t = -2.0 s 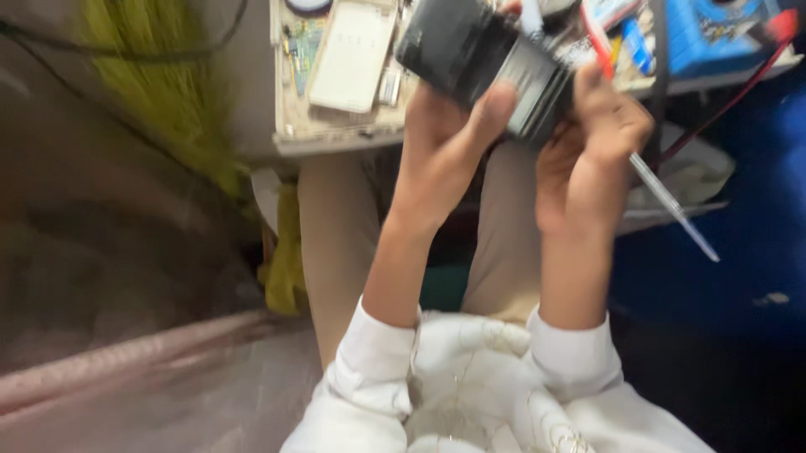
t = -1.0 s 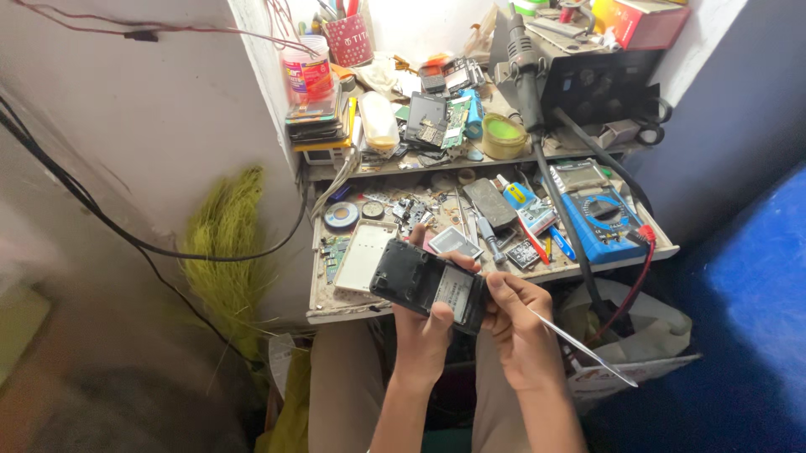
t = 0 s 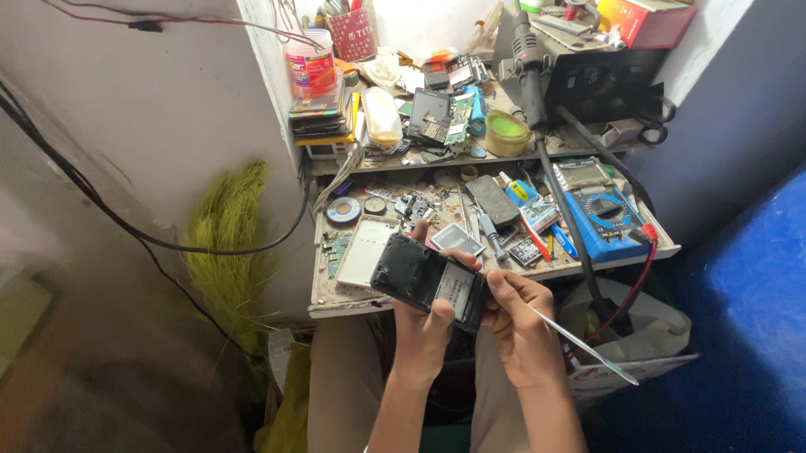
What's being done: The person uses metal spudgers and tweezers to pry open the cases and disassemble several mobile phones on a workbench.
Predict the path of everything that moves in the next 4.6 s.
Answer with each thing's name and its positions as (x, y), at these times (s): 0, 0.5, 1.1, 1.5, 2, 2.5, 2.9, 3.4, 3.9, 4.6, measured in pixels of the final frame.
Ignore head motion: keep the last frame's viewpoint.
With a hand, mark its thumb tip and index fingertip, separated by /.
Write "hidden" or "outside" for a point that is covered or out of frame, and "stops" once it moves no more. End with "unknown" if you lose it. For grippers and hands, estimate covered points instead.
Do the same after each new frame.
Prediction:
black smartphone body: (429, 282) (424, 280) (386, 273) (395, 273) (381, 266) (394, 267) (395, 263) (383, 262) (394, 260) (403, 263)
long metal spudger: (567, 333) (557, 334) (532, 314) (519, 282) (462, 232) (431, 235) (410, 224) (403, 231) stops
small grey screwdriver: (489, 232) (489, 232) (489, 232) (489, 232) (489, 232) (489, 232) (489, 232) (489, 232) (486, 225) (504, 217)
left hand: (445, 308)/(421, 224) (418, 297)/(407, 227) (335, 272)/(397, 257) (358, 267)/(401, 241) (345, 262)/(387, 235) (359, 259)/(405, 236) (340, 257)/(398, 228) (325, 257)/(393, 231) (330, 258)/(408, 231) (338, 258)/(416, 232)
right hand: (498, 274)/(476, 276) (495, 277)/(478, 272) (513, 254)/(505, 230) (482, 271)/(501, 269) (488, 282)/(490, 254) (475, 281)/(474, 260) (450, 262)/(462, 261) (482, 252)/(492, 249) (481, 233)/(493, 228) (501, 222)/(507, 211)

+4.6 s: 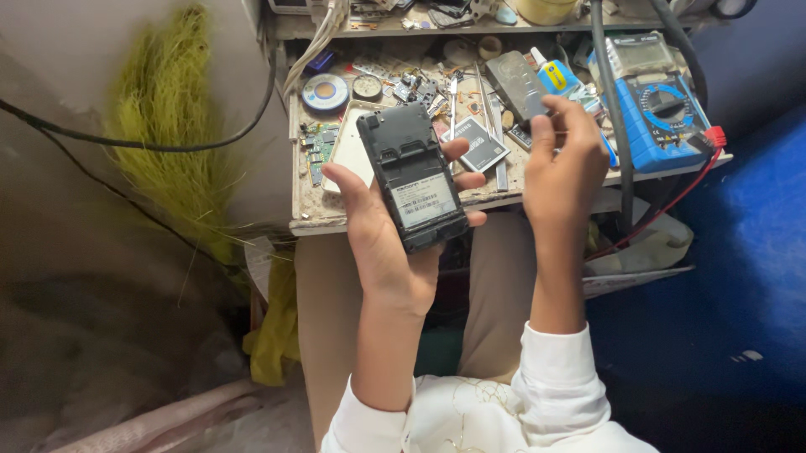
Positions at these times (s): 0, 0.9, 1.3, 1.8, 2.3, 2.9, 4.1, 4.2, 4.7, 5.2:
black smartphone body: (413, 176) (452, 181) (332, 178) (256, 203) (325, 137) (381, 195) (400, 212) (400, 212) (406, 213) (661, 285)
gold phone back cover: (348, 151) (348, 151) (348, 151) (346, 163) (394, 177) (387, 202) (416, 217) (416, 216) (421, 221) (712, 284)
small grey screwdriver: (538, 111) (515, 126) (517, 130) stops
left hand: (320, 169)/(431, 130) (411, 165)/(455, 137) (292, 182)/(324, 134) (191, 207)/(235, 150) (327, 181)/(362, 125) (304, 202)/(393, 138) (341, 188)/(429, 126) (341, 188)/(422, 126) (384, 183)/(419, 136) (589, 266)/(604, 232)
right hand: (537, 118)/(547, 102) (518, 138)/(528, 126) (479, 162)/(493, 141) (395, 185)/(391, 175) (485, 174)/(478, 169) (458, 200)/(462, 193) (441, 254)/(457, 197) (439, 258)/(453, 201) (453, 278)/(436, 215) (682, 305)/(682, 286)

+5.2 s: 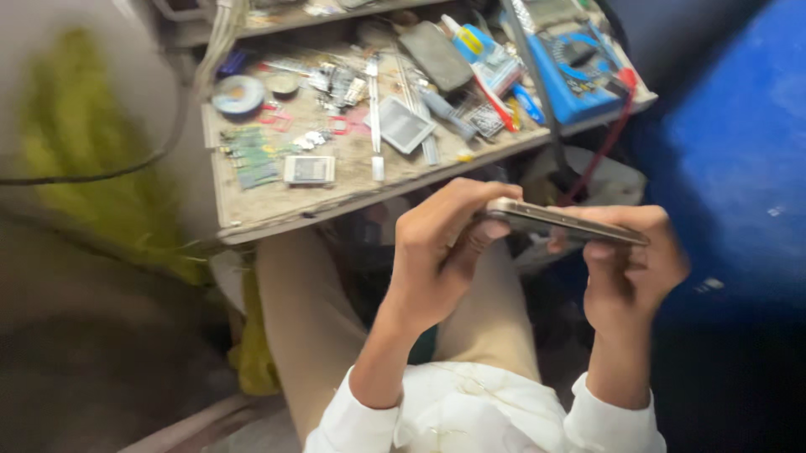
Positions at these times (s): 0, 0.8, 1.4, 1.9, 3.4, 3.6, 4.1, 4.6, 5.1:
long metal spudger: (374, 116) (374, 116) (374, 116) (374, 116) (374, 116) (374, 116) (374, 116) (374, 116) (338, 103)
red and black keypad phone: hidden hidden hidden hidden hidden (605, 188) (605, 214) (276, 181) (289, 174)
left hand: (497, 223)/(502, 186) (562, 245)/(561, 215) (552, 237)/(547, 234) (556, 233)/(546, 231) (557, 235)/(550, 224) (571, 233)/(565, 223) (617, 225)/(606, 191) (209, 169)/(291, 127) (218, 161)/(299, 121)
right hand: (586, 243)/(589, 226) (602, 194)/(581, 173) (553, 187)/(547, 179) (542, 183)/(531, 174) (567, 169)/(572, 166) (616, 185)/(617, 170) (610, 232)/(614, 217) (420, 117)/(425, 100) (342, 151)/(339, 130)

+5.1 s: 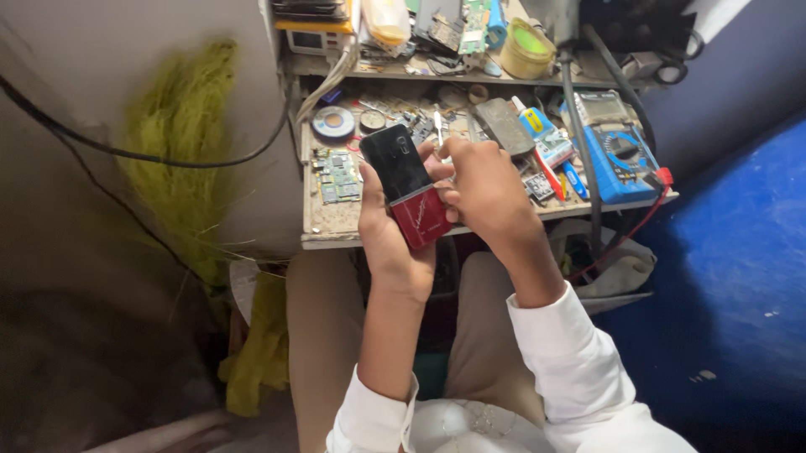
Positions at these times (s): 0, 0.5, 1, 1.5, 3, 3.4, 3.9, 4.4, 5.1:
long metal spudger: (441, 141) (509, 138) (654, 172) (679, 193) (663, 182) (647, 186) (650, 199) (669, 204) (658, 231)
red and black keypad phone: (405, 187) (406, 183) (486, 227) (505, 222) (508, 197) (503, 198) (505, 208) (504, 209) (514, 197)
left hand: (357, 164)/(424, 147) (356, 162)/(430, 142) (442, 211)/(520, 209) (464, 208)/(536, 229) (476, 164)/(533, 199) (464, 156)/(535, 186) (469, 165)/(538, 189) (469, 165)/(535, 196) (476, 154)/(547, 185)
right hand: (443, 180)/(442, 163) (523, 149)/(522, 120) (614, 189)/(600, 180) (619, 189)/(625, 188) (585, 169)/(593, 179) (605, 168)/(598, 175) (607, 174)/(603, 177) (588, 180)/(591, 187) (564, 187)/(573, 192)

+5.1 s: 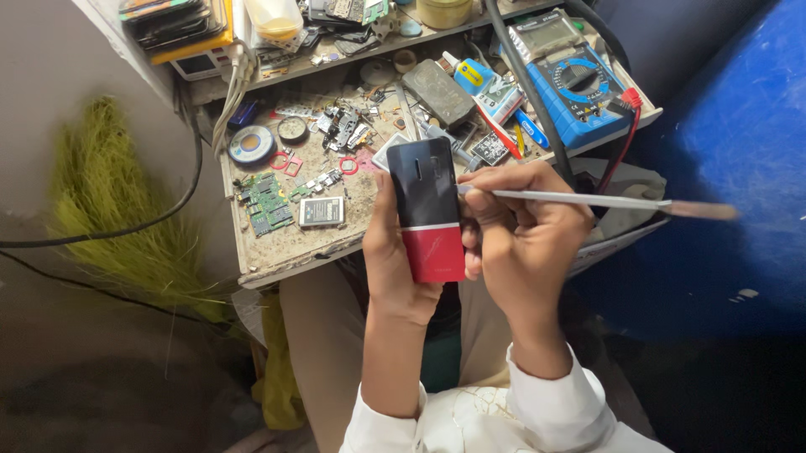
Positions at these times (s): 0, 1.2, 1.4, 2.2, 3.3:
long metal spudger: (594, 201) (576, 203) (589, 188) (565, 166) (528, 147)
red and black keypad phone: (427, 210) (422, 200) (421, 206) (405, 207) (397, 213)
left hand: (373, 176)/(458, 186) (441, 205)/(389, 175) (434, 201)/(377, 174) (416, 200)/(368, 177) (407, 194)/(360, 184)
right hand: (471, 188)/(480, 192) (456, 192)/(471, 194) (477, 182)/(496, 181) (461, 201)/(469, 196) (450, 203)/(453, 199)

